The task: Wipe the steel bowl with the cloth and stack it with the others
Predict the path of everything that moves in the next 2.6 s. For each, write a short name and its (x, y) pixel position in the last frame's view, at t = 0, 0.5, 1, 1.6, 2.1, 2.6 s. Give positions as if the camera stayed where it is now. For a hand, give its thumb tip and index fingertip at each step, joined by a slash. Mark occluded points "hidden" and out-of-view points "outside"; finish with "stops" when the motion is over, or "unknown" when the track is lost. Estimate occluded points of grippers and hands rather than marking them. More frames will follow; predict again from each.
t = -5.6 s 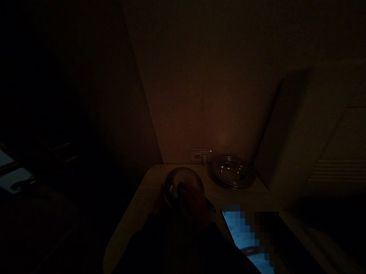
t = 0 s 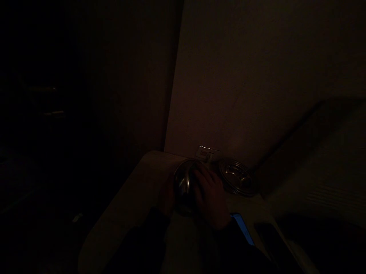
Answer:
dark green cloth: (196, 181) (190, 183) (186, 185) (211, 190) (212, 196) (202, 186)
right hand: (197, 185)/(191, 172) (190, 187)/(184, 174) (187, 189)/(180, 179) (213, 174)/(209, 167) (215, 179)/(211, 173) (202, 178)/(195, 167)

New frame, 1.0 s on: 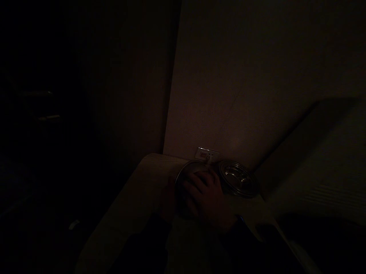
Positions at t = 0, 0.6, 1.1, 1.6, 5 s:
steel bowl: (192, 186) (192, 190) (192, 191) (192, 193) (189, 198)
dark green cloth: (186, 189) (212, 193) (213, 199) (203, 188) (211, 241)
left hand: (173, 175)/(184, 185) (168, 174)/(179, 181) (172, 177)/(177, 176) (172, 176)/(182, 180) (177, 185)/(176, 179)
right hand: (187, 193)/(181, 182) (214, 176)/(209, 169) (216, 181)/(211, 175) (202, 181)/(195, 170) (221, 233)/(217, 218)

